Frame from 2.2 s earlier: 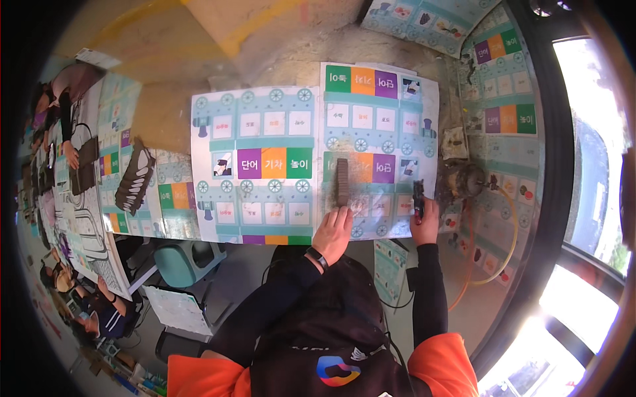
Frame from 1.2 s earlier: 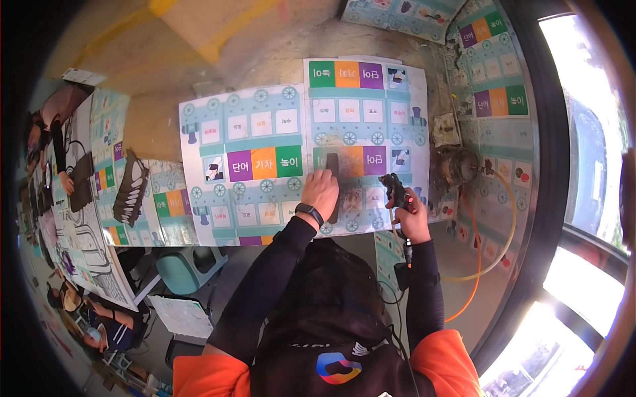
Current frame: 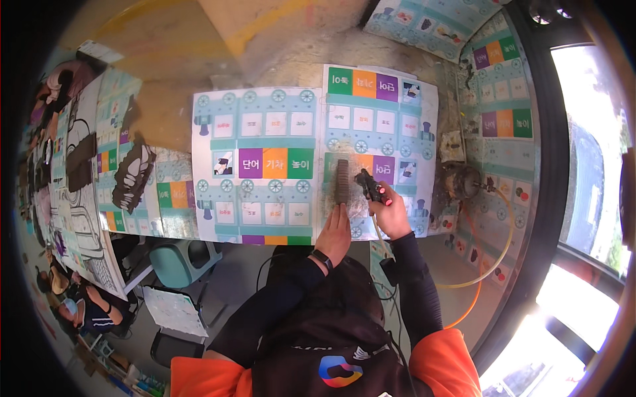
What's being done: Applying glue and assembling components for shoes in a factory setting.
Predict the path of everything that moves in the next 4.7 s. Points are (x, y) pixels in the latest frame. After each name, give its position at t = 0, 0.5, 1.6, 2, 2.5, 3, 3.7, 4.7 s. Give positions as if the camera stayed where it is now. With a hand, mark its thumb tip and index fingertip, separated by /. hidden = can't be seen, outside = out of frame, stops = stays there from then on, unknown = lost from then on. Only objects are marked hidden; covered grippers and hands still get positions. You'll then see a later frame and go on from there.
black glue spray gun: (370, 186) (367, 179) (366, 204) (372, 193) (367, 196) (380, 185) (417, 191) (407, 188)
stack of brown shoe pieces: (342, 189) (342, 189) hidden hidden (343, 187) (344, 190) (337, 187) (330, 177)
right hand: (373, 203)/(373, 193) (371, 196)/(371, 189) (373, 225)/(369, 220) (376, 215)/(374, 208) (374, 216)/(372, 209) (381, 204)/(378, 189) (405, 207)/(419, 192) (395, 201)/(408, 189)

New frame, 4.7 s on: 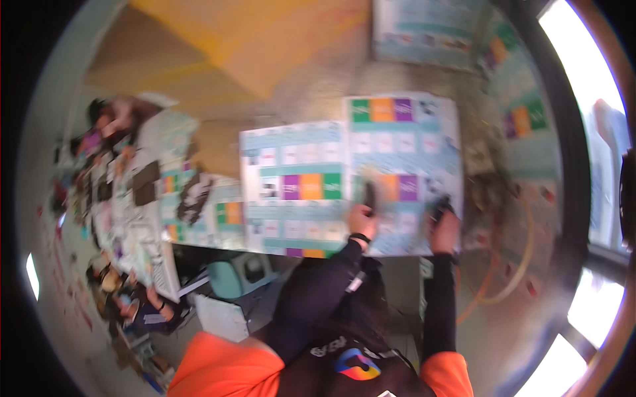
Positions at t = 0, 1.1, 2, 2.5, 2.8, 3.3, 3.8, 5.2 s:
black glue spray gun: (441, 208) (441, 222) stops
stack of brown shoe pieces: (370, 200) (158, 183) (150, 185) (150, 185) (150, 185) hidden hidden hidden
stack of brown shoe pieces: hidden hidden (171, 184) (170, 184) (167, 186) (298, 227) (326, 225) (332, 230)
left hand: (379, 216)/(370, 212) (160, 187)/(156, 187) (174, 186)/(168, 187) (171, 187)/(169, 189) (170, 188)/(167, 190) (304, 234)/(302, 222) (327, 231)/(318, 211) (326, 240)/(318, 215)
right hand: (434, 223)/(446, 210) (362, 255)/(370, 235) (351, 259)/(353, 244) (359, 270)/(361, 259) (336, 256)/(337, 243) (305, 236)/(301, 218) (339, 235)/(332, 217) (341, 238)/(335, 218)

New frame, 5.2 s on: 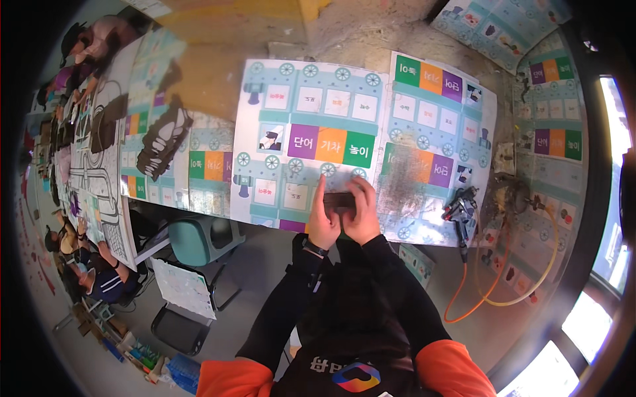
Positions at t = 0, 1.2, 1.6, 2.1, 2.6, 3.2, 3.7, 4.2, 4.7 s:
stack of brown shoe pieces: (339, 200) (343, 204) (354, 218) (386, 264) (387, 249) (389, 229) (388, 192) (391, 172) (394, 176)
left hand: (328, 212)/(323, 179) (335, 212)/(331, 186) (354, 225)/(347, 208) (371, 270)/(377, 251) (376, 251)/(374, 234) (384, 229)/(382, 216) (390, 184)/(390, 160) (393, 166)/(389, 146) (380, 161)/(387, 152)
right hand: (347, 212)/(346, 186) (358, 209)/(354, 194) (360, 234)/(366, 211) (399, 282)/(390, 255) (390, 270)/(389, 243) (396, 243)/(390, 229) (389, 192)/(389, 187) (389, 184)/(395, 181) (397, 187)/(407, 182)

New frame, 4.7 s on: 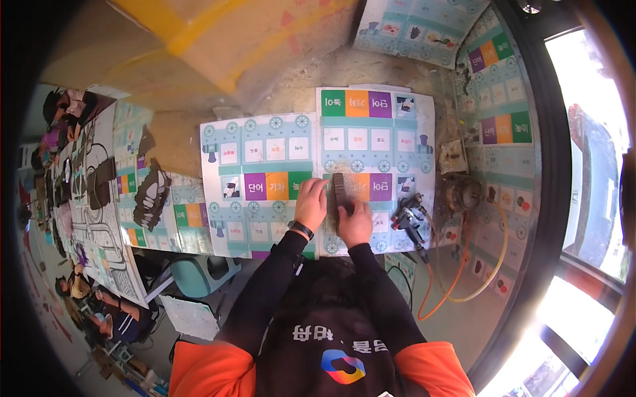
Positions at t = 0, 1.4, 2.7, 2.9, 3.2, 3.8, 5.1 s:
black glue spray gun: (408, 214) (409, 213) (408, 214) (408, 214) (408, 214) (409, 212) (368, 194)
left hand: (323, 190)/(327, 182) (323, 199)/(327, 186) (328, 216)/(336, 194) (326, 209)/(333, 187) (326, 197)/(333, 176) (333, 231)/(340, 215) (349, 240)/(349, 223)
right hand: (345, 209)/(354, 202) (420, 223)/(428, 209) (346, 216)/(351, 198) (346, 217)/(351, 197) (345, 217)/(351, 197) (410, 230)/(417, 210) (373, 211)/(371, 205)

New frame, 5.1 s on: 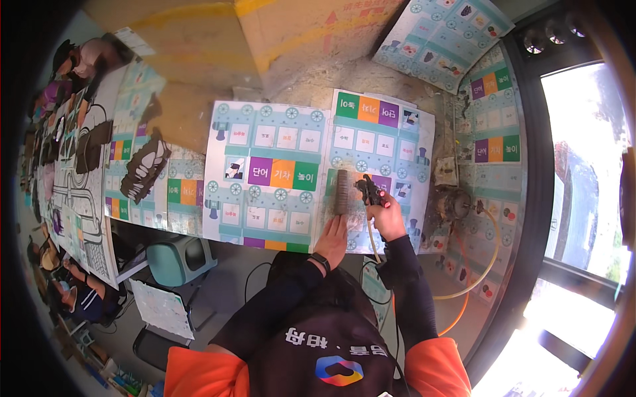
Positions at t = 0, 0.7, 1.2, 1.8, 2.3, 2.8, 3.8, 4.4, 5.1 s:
black glue spray gun: (370, 192) (364, 209) (365, 213) (371, 201) (364, 194) (406, 213) (407, 227) stops
stack of brown shoe pieces: (342, 198) (342, 198) (343, 198) (343, 197) (343, 197) (341, 201) (338, 199) (334, 197) (113, 181)
left hand: (343, 238)/(344, 221) (342, 238)/(344, 221) (341, 237)/(344, 221) (341, 238)/(344, 221) (341, 239)/(344, 222) (319, 225)/(325, 210) (263, 240)/(263, 229) (239, 245)/(238, 234) (129, 190)/(131, 181)
right hand: (373, 208)/(370, 203) (370, 227)/(367, 221) (370, 234)/(366, 227) (373, 220)/(370, 215) (368, 212)/(367, 208) (401, 231)/(410, 214) (335, 202)/(343, 197) (331, 204)/(342, 195) (134, 184)/(137, 175)

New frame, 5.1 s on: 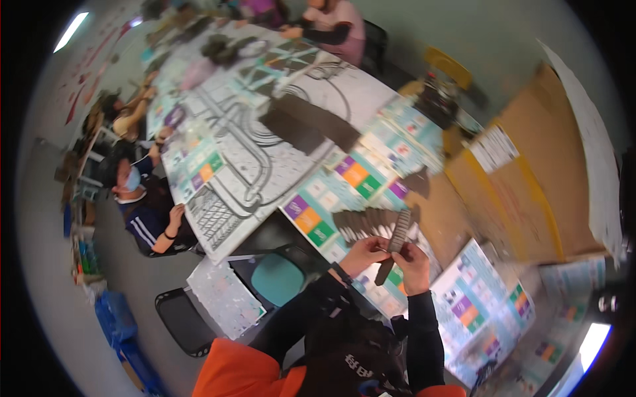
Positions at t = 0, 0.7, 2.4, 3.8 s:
stack of brown shoe pieces: (395, 244) (297, 123) (294, 121) hidden
bunch of brown and white shoe pieces: hidden hidden (382, 234) (400, 300)
left hand: (387, 255)/(390, 246) (299, 131)/(288, 130) (379, 222)/(372, 225) (391, 286)/(396, 288)
right hand: (393, 253)/(396, 244) (426, 296)/(429, 294) (388, 237)/(394, 235) (409, 315)/(412, 307)

